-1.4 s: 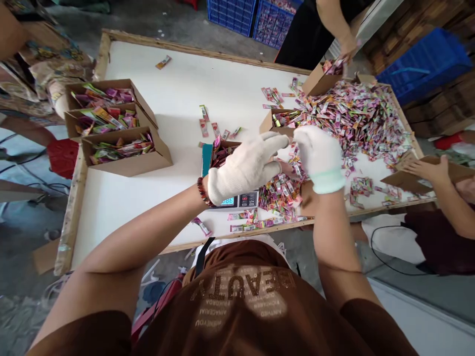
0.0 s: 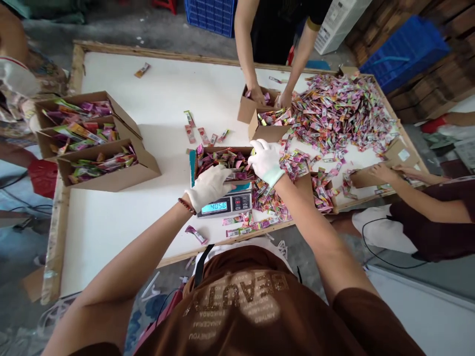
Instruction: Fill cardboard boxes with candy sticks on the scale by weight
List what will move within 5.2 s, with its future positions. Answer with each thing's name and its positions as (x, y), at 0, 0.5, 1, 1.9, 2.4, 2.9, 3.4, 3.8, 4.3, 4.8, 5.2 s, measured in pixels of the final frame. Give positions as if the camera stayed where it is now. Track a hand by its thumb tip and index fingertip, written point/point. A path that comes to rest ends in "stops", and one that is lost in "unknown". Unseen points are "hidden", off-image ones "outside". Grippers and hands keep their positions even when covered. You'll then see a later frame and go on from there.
cardboard box of candy sticks: (225, 165) (205, 167) (172, 162) (99, 151) stops
cardboard box of candy sticks: (315, 193) (319, 189) (305, 183) (215, 167) (219, 168) (218, 170) (218, 170) (216, 167) (217, 161) (220, 170) (116, 174)
cardboard box of candy sticks: (270, 125) (270, 125) (270, 125) (270, 125) (270, 125) (270, 125) (270, 125) (270, 125) (270, 125) (266, 121) (252, 132)
left hand: (234, 184)/(231, 176) (213, 184)/(217, 184) unknown
right hand: (254, 162)/(251, 165) (325, 163)/(328, 160) (317, 189)/(319, 191) (241, 166)/(235, 153) (224, 170)/(221, 159) (278, 155)/(276, 152) (272, 164)/(269, 161) (241, 168)/(231, 167) (234, 148)/(231, 149) (270, 129)/(268, 126) unknown

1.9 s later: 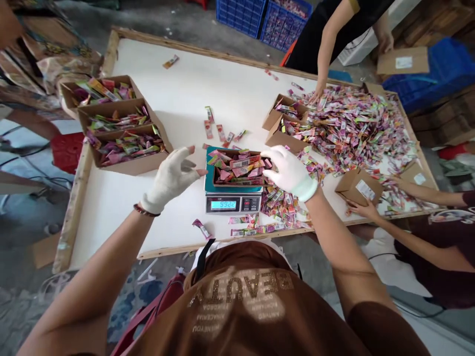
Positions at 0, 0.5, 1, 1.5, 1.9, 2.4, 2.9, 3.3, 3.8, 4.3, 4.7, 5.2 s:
cardboard box of candy sticks: (239, 168) (239, 169) (243, 172) (243, 172) (239, 168) (242, 163) (238, 170) (140, 162) (133, 157) (132, 163) stops
cardboard box of candy sticks: (288, 135) (288, 135) (288, 135) (288, 135) (288, 135) (288, 135) (287, 126) (273, 136) (250, 151) (240, 162) (242, 165) (243, 168)
left hand: (206, 172)/(196, 153) (220, 162)/(218, 142) (217, 150)/(218, 150) unknown
right hand: (263, 170)/(259, 157) (242, 171)/(240, 160) (304, 165)/(301, 162) (296, 173)/(291, 169) (259, 171)/(250, 169) (259, 152)/(255, 153) (291, 136)/(289, 134) unknown

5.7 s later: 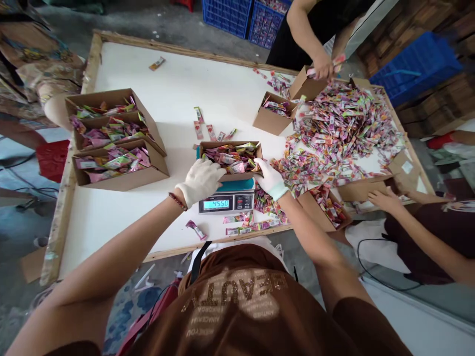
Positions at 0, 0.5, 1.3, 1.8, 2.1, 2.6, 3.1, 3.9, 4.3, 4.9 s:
handful of candy sticks: hidden hidden hidden hidden hidden hidden hidden (241, 165) (291, 152) hidden
left hand: (220, 178)/(222, 172) (216, 178)/(219, 179) (182, 207)/(184, 204) (213, 162)/(212, 149) (220, 167)/(212, 146) (196, 168)/(180, 143) (174, 217)/(172, 209) (186, 218)/(185, 210) (189, 204)/(188, 196) (183, 210)/(183, 203)
right hand: (256, 177)/(255, 160) (304, 167)/(300, 159) (257, 162)/(256, 165) (256, 156)/(253, 144) (235, 167)/(234, 163) (296, 152)/(297, 143) (253, 148)/(252, 138) (249, 170)/(253, 169) (305, 157)/(310, 160) (237, 154)/(239, 150)

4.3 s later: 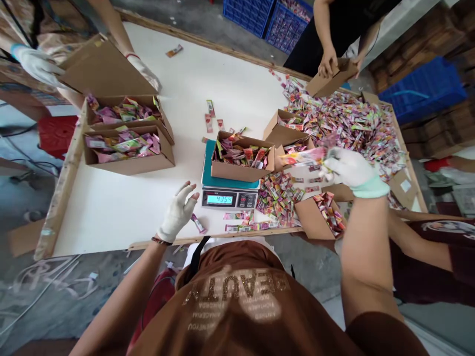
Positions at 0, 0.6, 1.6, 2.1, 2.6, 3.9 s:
cardboard box of candy sticks: (242, 157) (242, 157) (242, 157) (242, 155) (150, 172) (119, 127)
cardboard box of candy sticks: (321, 216) (321, 216) (321, 216) (324, 214) (315, 198) (242, 161)
left hand: (197, 195)/(196, 188) (191, 201)/(190, 194) (292, 180)/(288, 162) (252, 178)/(248, 166) (148, 190)/(152, 190) (196, 161)/(198, 157)
right hand: (319, 163)/(323, 167) (250, 152)/(252, 148) (309, 155)/(305, 156) (317, 203)/(323, 200) (339, 196)/(333, 198) (259, 154)/(254, 152)

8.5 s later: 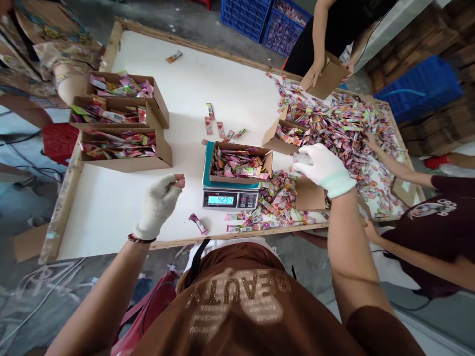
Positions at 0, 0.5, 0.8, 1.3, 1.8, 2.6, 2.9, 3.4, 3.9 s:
cardboard box of candy sticks: (240, 163) (240, 163) (240, 163) (240, 163) (240, 163) (236, 165) (244, 160) (173, 169) (117, 160)
cardboard box of candy sticks: (312, 194) (312, 194) (312, 194) (312, 194) (312, 194) (312, 194) (319, 192) (317, 185) (243, 163)
handful of candy sticks: hidden (247, 171) (299, 177) hidden hidden hidden hidden hidden hidden
left hand: (183, 182)/(184, 178) (227, 175)/(228, 171) (205, 176)/(204, 174) (197, 177)/(197, 175) (222, 175)/(222, 173) (208, 174)/(209, 173) (241, 170)/(239, 168) (173, 191)/(178, 189) (122, 172)/(124, 168)
right hand: (290, 162)/(291, 157) (253, 174)/(255, 172) (304, 178)/(304, 182) (257, 155)/(257, 150) (277, 154)/(276, 157) (254, 161)/(255, 162) (307, 175)/(310, 178) (323, 189)/(324, 190) (259, 176)/(259, 179)

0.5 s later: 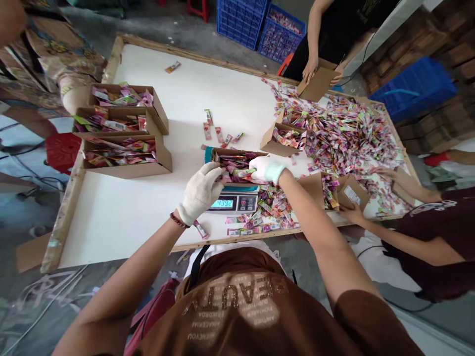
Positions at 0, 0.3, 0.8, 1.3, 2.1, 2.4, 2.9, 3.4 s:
cardboard box of candy sticks: (239, 168) (239, 168) (239, 168) (239, 168) (234, 168) (242, 163) (173, 174) (119, 167)
cardboard box of candy sticks: (318, 191) (318, 191) (318, 191) (318, 191) (318, 191) (318, 192) (316, 186) (242, 166)
handful of candy sticks: (245, 173) (296, 177) hidden hidden hidden hidden hidden hidden
left hand: (225, 178)/(226, 174) (203, 179)/(203, 177) (196, 180)/(196, 178) (220, 178)/(220, 176) (207, 178)/(208, 176) (239, 172)/(236, 171) (173, 195)/(178, 194) (124, 179)/(126, 175)
right hand: (251, 176)/(253, 174) (300, 179)/(301, 182) (254, 157)/(254, 152) (273, 155)/(272, 159) (251, 163)/(253, 165) (304, 176)/(307, 178) (322, 189)/(323, 190) (257, 178)/(257, 181)

